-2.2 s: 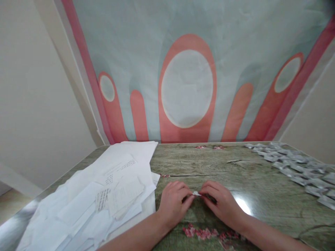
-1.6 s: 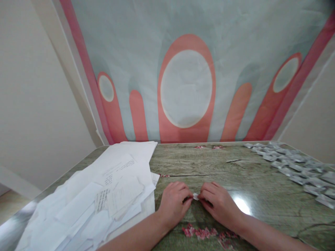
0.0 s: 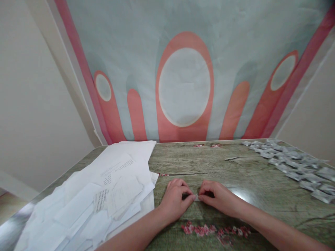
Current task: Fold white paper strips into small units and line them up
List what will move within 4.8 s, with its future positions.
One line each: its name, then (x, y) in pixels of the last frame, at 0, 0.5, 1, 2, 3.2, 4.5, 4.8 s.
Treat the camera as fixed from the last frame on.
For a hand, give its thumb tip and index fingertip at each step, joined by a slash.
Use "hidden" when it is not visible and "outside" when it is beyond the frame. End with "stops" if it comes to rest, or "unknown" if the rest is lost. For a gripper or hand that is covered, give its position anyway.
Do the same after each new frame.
left hand: (195, 198)/(194, 199) (194, 197)/(193, 197) (194, 198)/(193, 193) (194, 198)/(195, 197) (193, 199)/(193, 200) (197, 201)/(196, 206) (198, 201)/(197, 207)
right hand: (201, 197)/(202, 202) (203, 197)/(203, 199) (204, 198)/(198, 196) (201, 197)/(198, 199) (198, 196)/(198, 200) (196, 204)/(202, 211) (197, 205)/(205, 211)

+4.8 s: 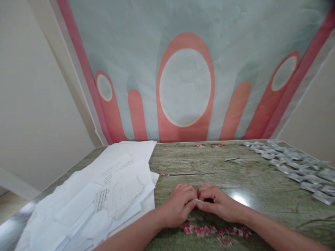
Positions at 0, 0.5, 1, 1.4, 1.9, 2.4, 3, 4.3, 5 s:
small folded white paper unit: (197, 201) (197, 199) (195, 196) (197, 196) (197, 196) (195, 192) (195, 191) (195, 190) (196, 195)
left hand: (198, 202)/(197, 207) (197, 197)/(197, 207) (194, 191)/(192, 205) (194, 192)/(197, 203) (197, 197)/(198, 196) (195, 193)/(195, 195) (193, 193)/(191, 197) (191, 191)/(193, 192) (193, 195)/(194, 195)
right hand: (197, 205)/(205, 212) (199, 198)/(203, 211) (198, 196)/(199, 205) (198, 195)/(202, 203) (198, 192)/(202, 202) (200, 194)/(198, 195) (200, 193)/(200, 196) (199, 194)/(197, 195) (199, 193)/(197, 196)

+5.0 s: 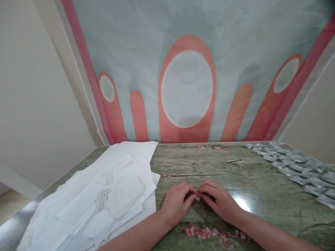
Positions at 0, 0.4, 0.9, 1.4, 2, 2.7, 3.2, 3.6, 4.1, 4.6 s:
small folded white paper unit: (197, 196) (196, 192) (196, 192) (195, 190) (196, 185) (196, 187) (196, 191) (196, 185) (195, 189) (194, 191)
left hand: (195, 197)/(196, 196) (193, 193)/(194, 194) (192, 192)/(194, 194) (192, 189)/(194, 192) (190, 185)/(191, 187) (193, 189)/(194, 190) (194, 192)/(194, 195) (190, 186)/(190, 185) (191, 189)/(193, 191) (191, 191)/(192, 192)
right hand: (201, 195)/(198, 198) (202, 191)/(201, 195) (202, 192)/(199, 193) (201, 190)/(201, 194) (204, 185)/(203, 189) (203, 189)/(201, 189) (201, 192)/(201, 196) (202, 189)/(200, 191) (202, 189)/(201, 193) (201, 190)/(199, 194)

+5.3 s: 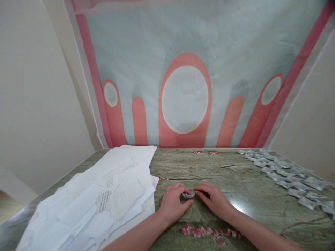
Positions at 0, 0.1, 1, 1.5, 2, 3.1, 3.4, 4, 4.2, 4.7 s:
left hand: (191, 201)/(191, 196) (190, 202)/(191, 198) (190, 201)/(192, 200) (186, 193)/(187, 194) (187, 196)/(188, 197) (190, 197)/(191, 192) (192, 195)/(191, 196) (193, 197)/(191, 194) (193, 196)/(192, 193) (190, 194)/(189, 196)
right hand: (197, 193)/(194, 195) (196, 195)/(194, 195) (196, 202)/(197, 204) (198, 192)/(194, 192) (197, 196)/(195, 196) (197, 193)/(196, 196) stops

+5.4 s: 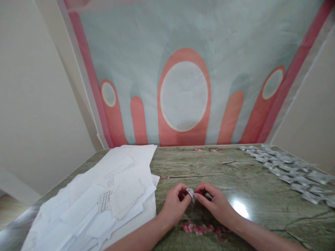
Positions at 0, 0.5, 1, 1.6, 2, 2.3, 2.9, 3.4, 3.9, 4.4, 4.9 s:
small folded white paper unit: (191, 194) (191, 194) (191, 195) (196, 199) (197, 199) (193, 198) (191, 189) (191, 186) (192, 186) (195, 180) (264, 194)
left hand: (192, 196)/(191, 197) (190, 196)/(191, 197) (190, 196)/(191, 197) (195, 200)/(195, 198) (195, 194)/(199, 190) (191, 188)/(194, 188) (187, 184)/(187, 186) (186, 183)/(188, 188) (188, 187)/(189, 188) stops
right hand: (196, 195)/(196, 197) (195, 196)/(196, 197) (195, 197)/(196, 199) (199, 199)/(200, 201) (200, 197)/(201, 200) (199, 192)/(199, 195) (198, 195)/(197, 195) (199, 191)/(198, 193) (199, 188)/(199, 192) (204, 181)/(202, 185) (281, 200)/(273, 200)

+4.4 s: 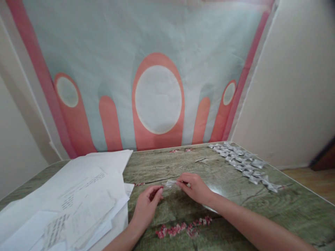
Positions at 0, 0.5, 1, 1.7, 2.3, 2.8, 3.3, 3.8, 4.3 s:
small folded white paper unit: (170, 184) (226, 186) (260, 186) (261, 185) (267, 187) (268, 188) (265, 187) (266, 188) hidden
left hand: (163, 190)/(164, 190) (163, 190)/(166, 191) (164, 192)/(166, 190) (166, 193)/(167, 190) (166, 192)/(167, 191) (166, 193)/(168, 191) (166, 193)/(168, 192) (166, 194)/(168, 192) (166, 203)/(170, 196)
right hand: (178, 183)/(177, 187) (237, 188)/(232, 189) (271, 187)/(265, 185) (270, 186)/(265, 183) (262, 187)/(260, 187) stops

